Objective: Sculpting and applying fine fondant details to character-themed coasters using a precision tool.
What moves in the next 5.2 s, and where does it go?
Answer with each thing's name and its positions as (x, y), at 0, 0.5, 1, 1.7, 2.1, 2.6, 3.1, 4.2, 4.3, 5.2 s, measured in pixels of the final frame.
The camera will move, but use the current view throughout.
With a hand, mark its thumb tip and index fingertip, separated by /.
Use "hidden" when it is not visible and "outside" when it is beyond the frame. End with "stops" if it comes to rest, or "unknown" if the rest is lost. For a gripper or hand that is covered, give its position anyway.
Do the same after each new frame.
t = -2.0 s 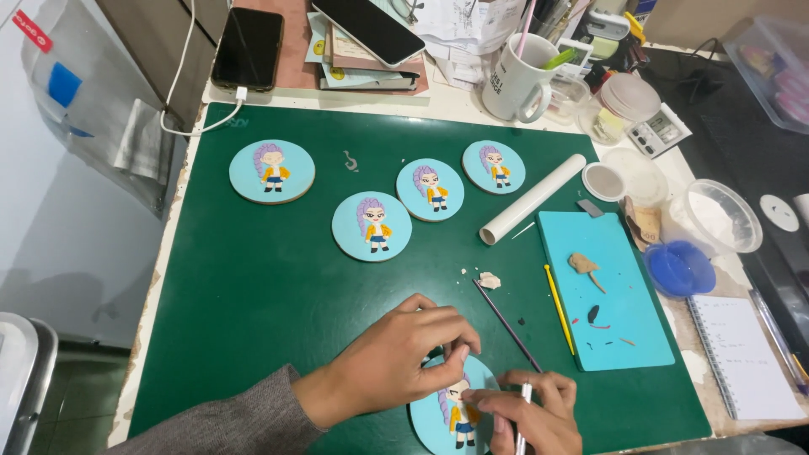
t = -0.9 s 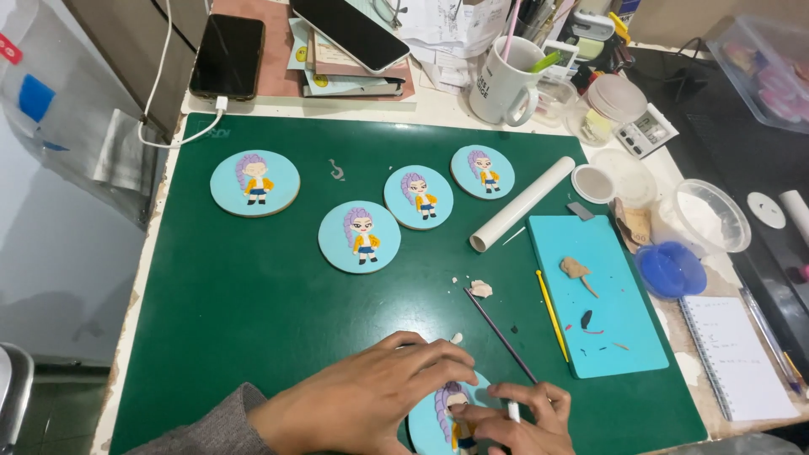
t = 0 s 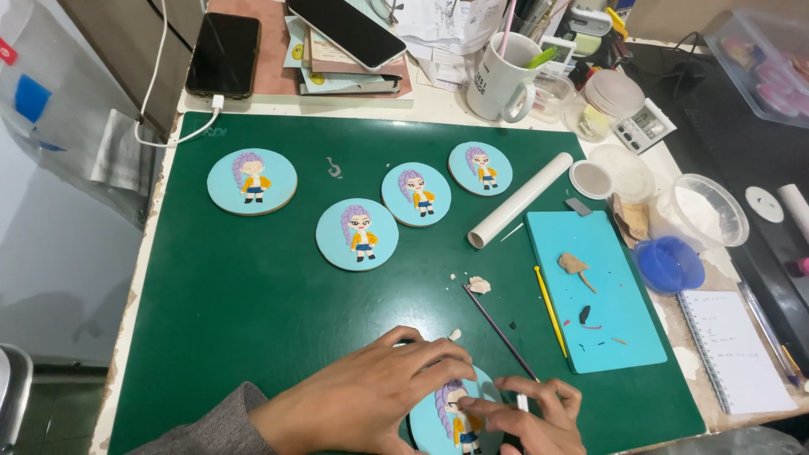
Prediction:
silver craft knife: (523, 412) (692, 424) (661, 414) (655, 410) (643, 407) (640, 403) (644, 405) (678, 390) (682, 386) (663, 365)
tiny tan fondant strip: (619, 340) (619, 340) (621, 343) (620, 344) (620, 332) (617, 327) (613, 342) (632, 343) (632, 342) (635, 334)
left hand: outside/(466, 386) outside/(470, 394) outside/(471, 383) (439, 453)/(471, 383) (444, 454)/(471, 379) (445, 444)/(469, 371) (444, 442)/(470, 370) (440, 433)/(468, 371) stops
right hand: (499, 431)/(471, 416) (697, 372)/(648, 390) (641, 366)/(623, 364) (643, 371)/(619, 357) (618, 369)/(614, 339) (614, 364)/(607, 355) (622, 370)/(612, 350) (634, 357)/(673, 385) (637, 355)/(677, 380) (639, 342)/(666, 364)

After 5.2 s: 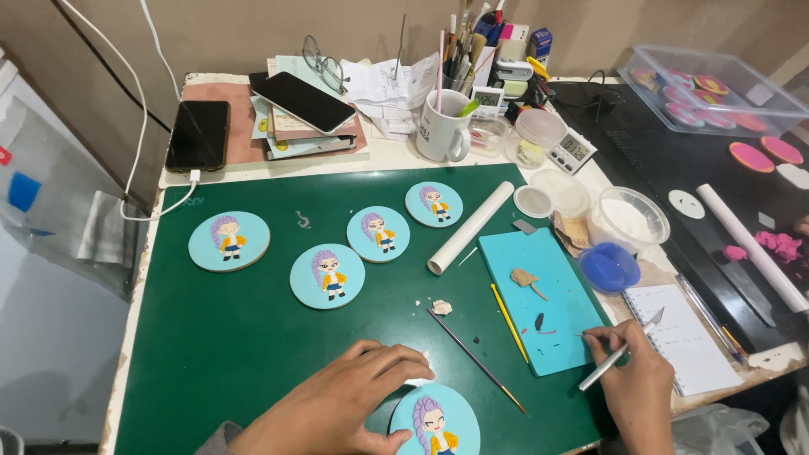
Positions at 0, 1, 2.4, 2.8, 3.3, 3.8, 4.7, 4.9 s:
silver craft knife: (614, 358) (632, 376) (621, 401) (624, 394) (615, 393) (612, 386) (639, 396) (635, 401)
right hand: (592, 340)/(616, 356) (608, 344)/(624, 370) (597, 367)/(587, 373) (604, 358)/(588, 353) (590, 365)/(579, 337) (586, 361)/(592, 375) (630, 362)/(632, 342) (634, 357)/(627, 352)

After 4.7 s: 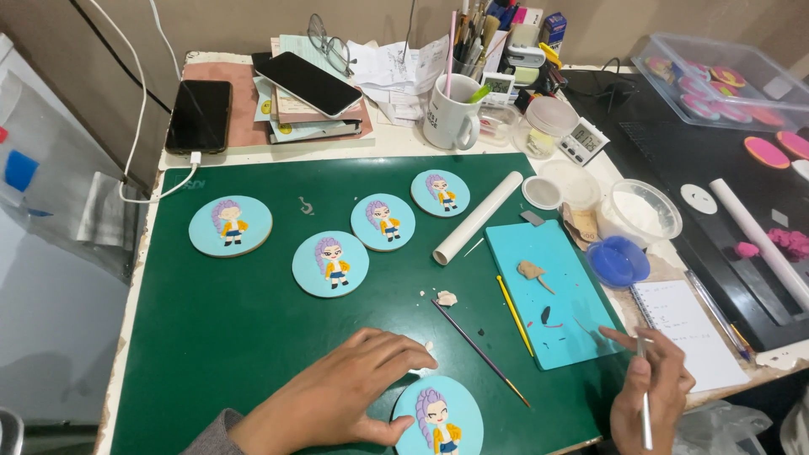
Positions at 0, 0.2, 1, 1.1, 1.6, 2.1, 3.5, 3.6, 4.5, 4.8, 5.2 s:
silver craft knife: (645, 392) (640, 396) (639, 396) (631, 394) (609, 399) (608, 394) (604, 394) (607, 395) (620, 399) (621, 397) (603, 358)
right hand: (638, 357)/(639, 336) (641, 351)/(633, 347) (637, 356)/(609, 336) (633, 360)/(630, 340) (591, 359)/(602, 348) (595, 357)/(597, 346) (586, 358)/(589, 354) (587, 358)/(592, 354) (595, 362)/(593, 361) (605, 348)/(596, 344) (579, 335)/(600, 342)

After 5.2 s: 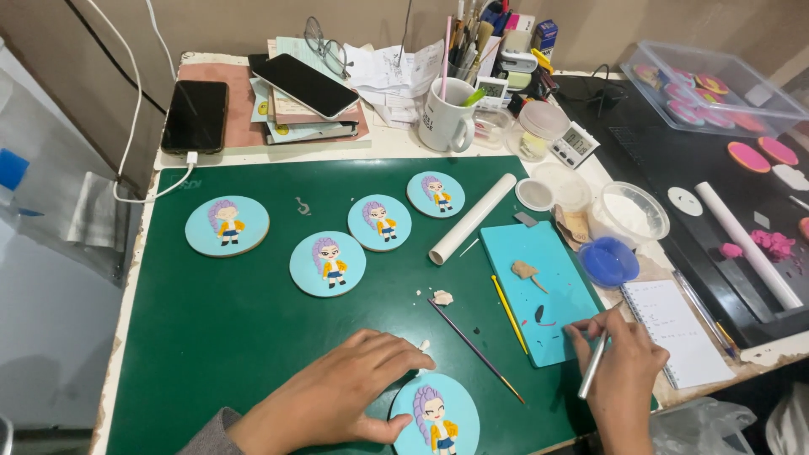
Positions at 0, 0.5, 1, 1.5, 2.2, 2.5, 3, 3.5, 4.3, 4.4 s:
silver craft knife: (595, 356) (549, 392) (481, 416) (479, 418) (478, 411) (480, 411) (476, 413) (476, 413) (494, 407) (494, 406)
left hand: (409, 421)/(429, 371) (409, 428)/(431, 377) (405, 422)/(423, 382) (406, 419)/(422, 385) (409, 423)/(423, 406) (412, 428)/(425, 410) (410, 422)/(418, 404) (409, 419)/(416, 401) (412, 425)/(425, 413) (412, 422)/(420, 413)
right hand: (572, 334)/(592, 341) (503, 364)/(534, 377) (442, 400)/(472, 414) (445, 399)/(473, 420) (448, 400)/(463, 431) (455, 395)/(471, 429) (444, 404)/(465, 431) (446, 406)/(465, 431) (466, 390)/(479, 423) (467, 390)/(480, 423)

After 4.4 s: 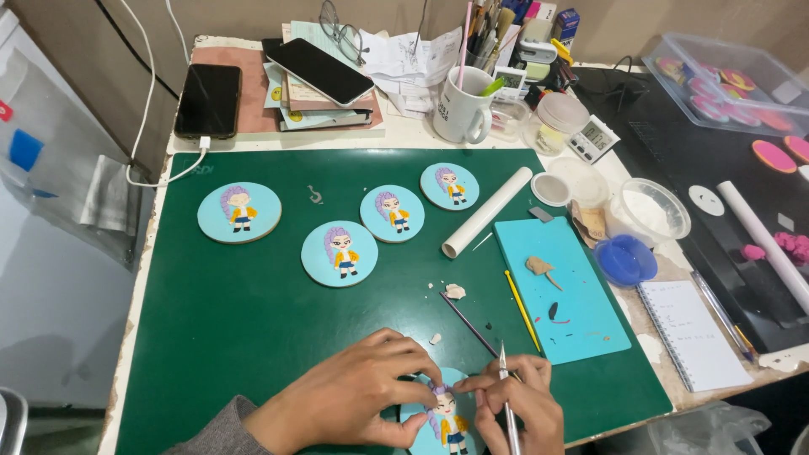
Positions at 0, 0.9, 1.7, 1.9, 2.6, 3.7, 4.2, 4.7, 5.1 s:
silver craft knife: (508, 404) (516, 405) (517, 405) (533, 407) (634, 402) (656, 403) (630, 403) stops
left hand: (424, 417)/(432, 408) (426, 415)/(440, 403) (427, 414)/(439, 402) (427, 415)/(440, 407) (427, 410)/(446, 389) stops
right hand: (480, 387)/(493, 420) (487, 387)/(502, 418) (489, 385)/(505, 419) (498, 386)/(510, 404) (612, 363)/(610, 377) (648, 357)/(611, 341) (609, 366)/(610, 354) (600, 370)/(601, 361) (599, 370)/(600, 360)

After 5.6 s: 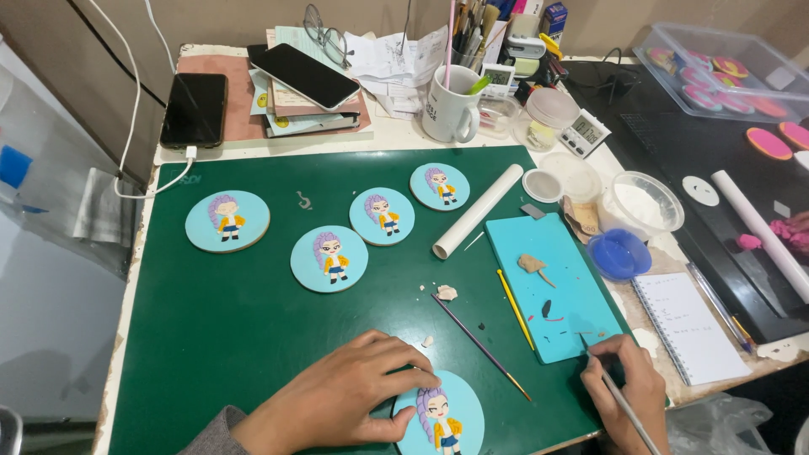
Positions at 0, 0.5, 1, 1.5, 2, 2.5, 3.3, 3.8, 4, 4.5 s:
silver craft knife: (618, 397) (620, 399) (603, 405) (488, 437) (477, 434) (475, 432) (476, 431) (486, 425) (489, 424) (502, 429)
left hand: (414, 413)/(437, 387) (415, 411)/(437, 388) (413, 416)/(448, 374) (416, 422)/(453, 366) (418, 425)/(451, 364) (423, 429)/(454, 380) (422, 423)/(452, 389) (422, 420)/(451, 389) (423, 421)/(449, 393) (423, 419)/(448, 397)
right hand: (590, 364)/(592, 354) (596, 367)/(594, 359) (579, 375)/(579, 373) (476, 419)/(470, 431) (469, 410)/(466, 431) (468, 408)/(468, 431) (468, 408)/(466, 431) (486, 400)/(473, 424) (491, 400)/(476, 422) (486, 401)/(478, 412)

